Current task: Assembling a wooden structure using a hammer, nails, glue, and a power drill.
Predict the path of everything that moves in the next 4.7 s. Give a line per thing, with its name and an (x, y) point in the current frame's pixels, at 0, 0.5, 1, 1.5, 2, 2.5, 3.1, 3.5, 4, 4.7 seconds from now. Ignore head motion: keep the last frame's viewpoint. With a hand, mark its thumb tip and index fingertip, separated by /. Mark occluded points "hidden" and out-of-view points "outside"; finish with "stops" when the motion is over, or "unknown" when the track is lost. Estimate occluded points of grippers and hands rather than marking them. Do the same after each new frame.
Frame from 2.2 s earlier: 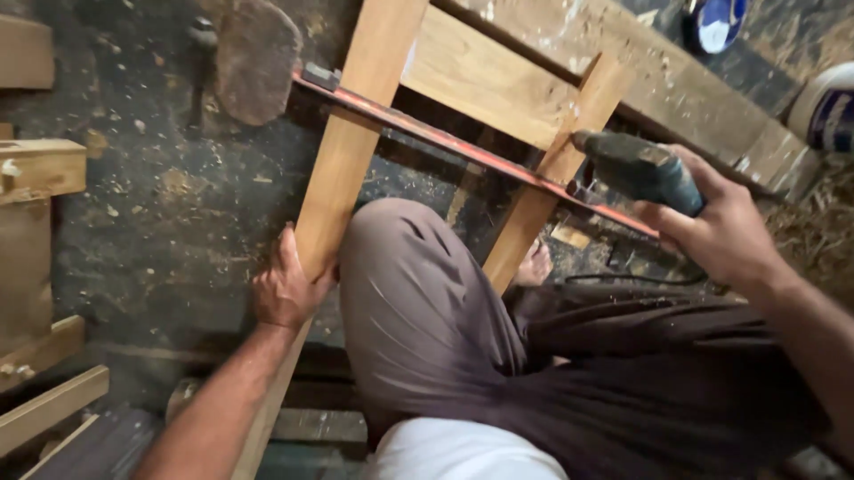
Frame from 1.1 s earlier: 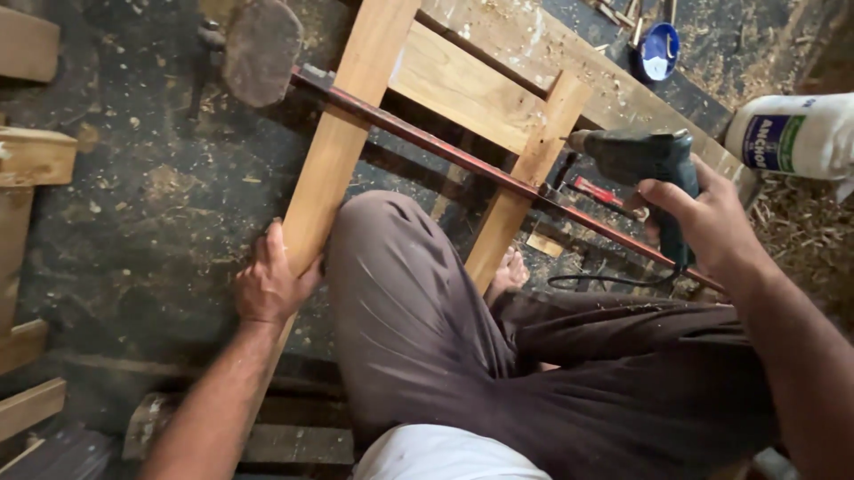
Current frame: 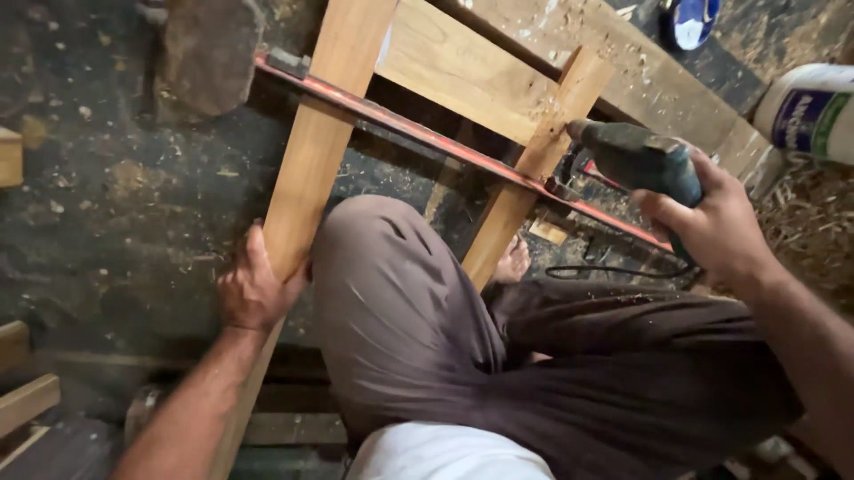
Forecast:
dark teal power drill: (643, 163) (660, 178) (640, 162) (629, 164) (670, 171) (469, 89) (420, 69) (406, 57) (406, 38) (386, 54)
right hand: (638, 202)/(647, 160) (649, 205)/(654, 174) (638, 193)/(642, 166) (622, 198)/(634, 152) (670, 202)/(670, 174) (474, 124)/(486, 75) (423, 101)/(444, 65) (404, 97)/(429, 64) (414, 87)/(443, 52) (386, 99)/(402, 16)

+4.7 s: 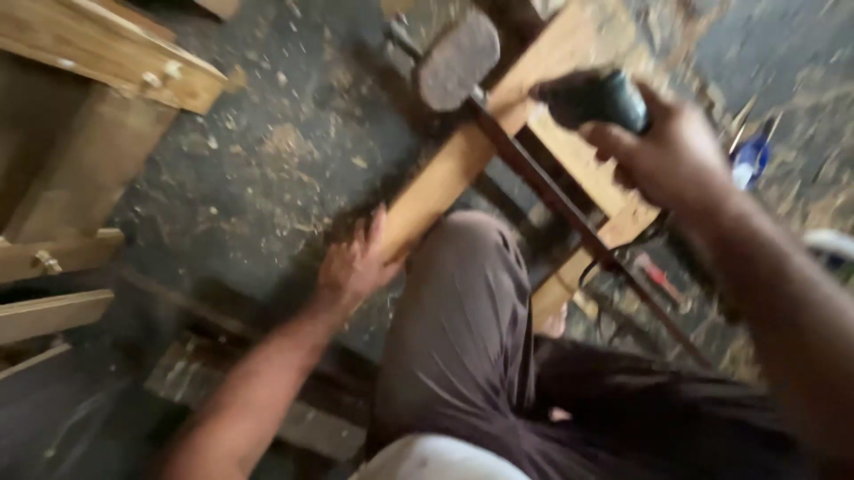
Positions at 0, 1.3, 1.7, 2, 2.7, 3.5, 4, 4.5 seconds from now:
dark teal power drill: (598, 101) (587, 101) (586, 100) (624, 101) (605, 76) (597, 63) (593, 67) (614, 81)
right hand: (590, 132)/(615, 81) (574, 135)/(597, 103) (582, 133)/(599, 105) (620, 129)/(627, 113) (601, 105)/(618, 89) (588, 101)/(611, 76) (585, 101)/(606, 77) (610, 110)/(622, 94)

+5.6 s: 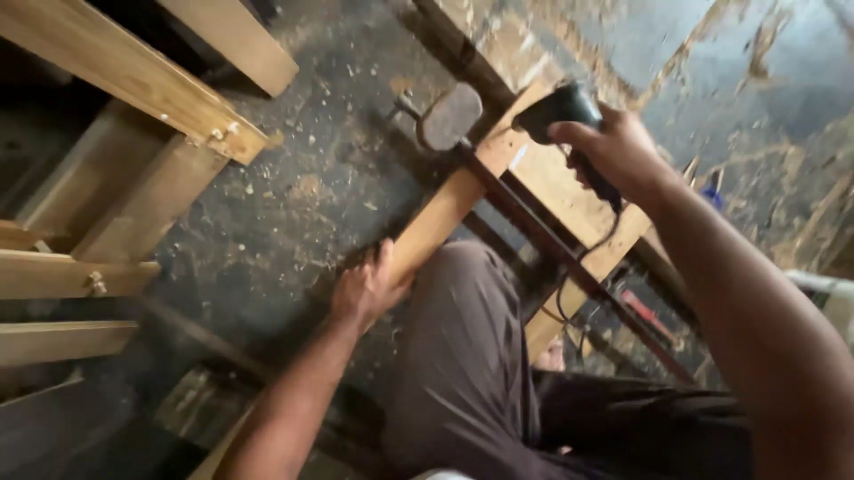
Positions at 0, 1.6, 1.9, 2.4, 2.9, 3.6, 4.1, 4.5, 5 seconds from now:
dark teal power drill: (560, 115) (694, 465) (682, 465) (672, 455) stops
small wooden peg: hidden hidden hidden hidden hidden hidden (707, 187) (697, 228) (710, 229)
right hand: (566, 129)/(580, 126) outside/(699, 474) outside/(697, 477) (796, 429)/(794, 428) (730, 209)/(726, 204) (687, 199)/(680, 199) (713, 193)/(707, 196) (711, 229)/(701, 234) (726, 228)/(716, 240)

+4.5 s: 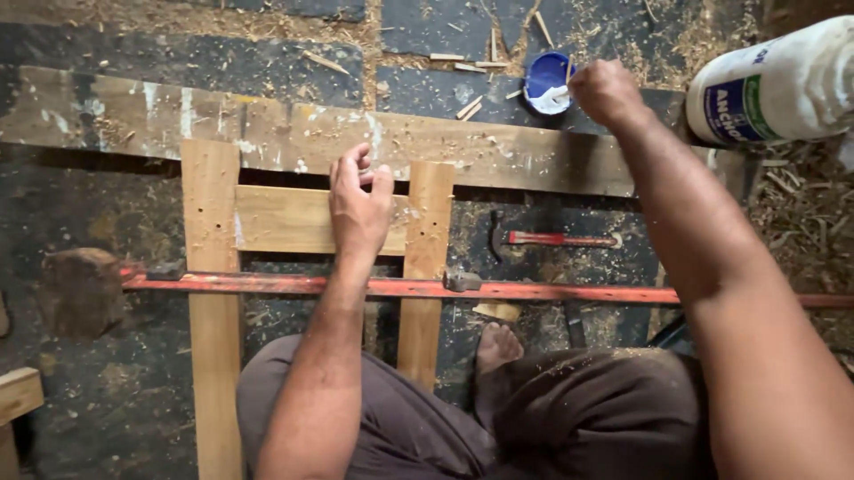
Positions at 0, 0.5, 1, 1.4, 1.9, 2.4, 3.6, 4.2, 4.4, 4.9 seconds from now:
red-handled claw hammer: (547, 239) (547, 239) (547, 239) (547, 239) (547, 239) (547, 239) (573, 226) (506, 237) (503, 256) (511, 233)
blue glue lid: (550, 84) (550, 84) (579, 91) (588, 107) (589, 113) (601, 98) stops
small wooden peg: (562, 91) (577, 81) (589, 94) (603, 107) (608, 116) (558, 143) (444, 235) (438, 239) stops
left hand: (384, 169)/(365, 146) (384, 166)/(366, 146) (387, 165)/(371, 146) (390, 165)/(374, 148) (391, 167)/(377, 150) (455, 190)/(457, 174) (445, 229)/(438, 218) (430, 231)/(435, 223) (434, 234)/(434, 222) (419, 229)/(423, 214)
right hand: (575, 84)/(572, 93) (592, 68)/(592, 88) (591, 91)/(591, 88) (609, 110)/(610, 102) (620, 95)/(624, 108) (562, 134)/(576, 137) (588, 259)/(591, 239) (533, 275)/(548, 265) (538, 281)/(547, 274) (538, 276)/(550, 255)

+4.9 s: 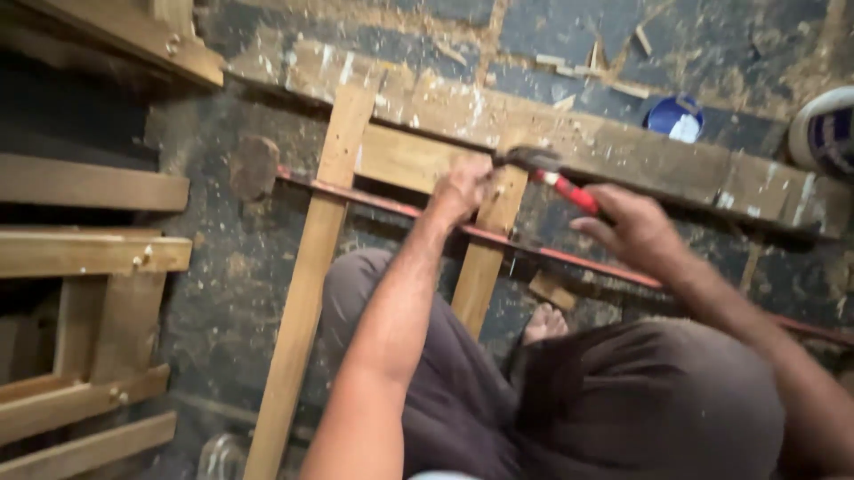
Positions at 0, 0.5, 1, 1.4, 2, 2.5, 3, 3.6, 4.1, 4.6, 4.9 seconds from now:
red-handled claw hammer: (563, 187) (605, 211) (563, 207) (565, 189) (644, 234) (565, 199) (613, 218) (585, 232) stops
small wooden peg: (550, 60) (550, 60) (550, 60) (550, 60) (550, 60) (550, 60) (550, 60) (550, 60) (535, 26) (696, 112) (700, 115)
left hand: (487, 186)/(493, 175) (483, 149)/(463, 120) (484, 151)/(464, 122) (485, 150)/(465, 121) (486, 147)/(465, 118) (485, 152)/(463, 122) (484, 153)/(464, 123) (469, 116)/(446, 98) (465, 108)/(440, 92) (465, 115)/(441, 95) (463, 116)/(440, 96)
right hand: (579, 222)/(593, 210) (612, 229)/(627, 220) (595, 234)/(610, 226) (595, 229)/(618, 225) (611, 242)/(610, 221) (590, 237)/(615, 234) (636, 247)/(658, 241) (628, 129)/(632, 134) (549, 61)/(539, 42) (709, 121)/(710, 135) (717, 114)/(716, 123)

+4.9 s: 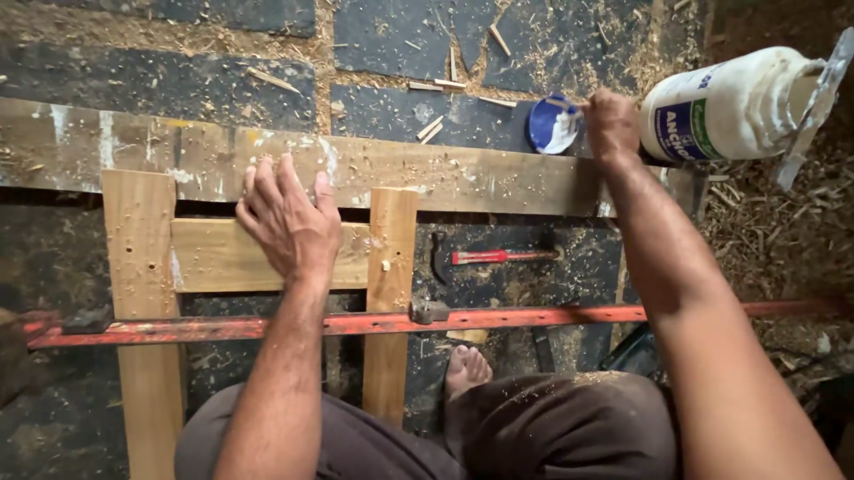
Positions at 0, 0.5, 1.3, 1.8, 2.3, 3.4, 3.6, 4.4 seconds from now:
red-handled claw hammer: (488, 256) (488, 256) (488, 256) (488, 256) (488, 256) (484, 227) (521, 211) (111, 306)
small wooden peg: (574, 107) (585, 114) (567, 116) (563, 114) (536, 126) (63, 293) (61, 289) (92, 280)
left hand: (324, 178)/(284, 157) (323, 177)/(284, 157) (323, 174)/(284, 156) (325, 175)/(286, 156) (335, 174)/(308, 149) (78, 280)/(50, 270) (72, 274)/(54, 270) (107, 273)/(93, 279)
right hand: (586, 100)/(586, 108) (599, 110)/(599, 120) (578, 113)/(577, 113) (577, 108)/(574, 113) (556, 120)/(553, 122) (505, 234)/(513, 219) (544, 229)/(550, 216) (179, 327)/(230, 301)

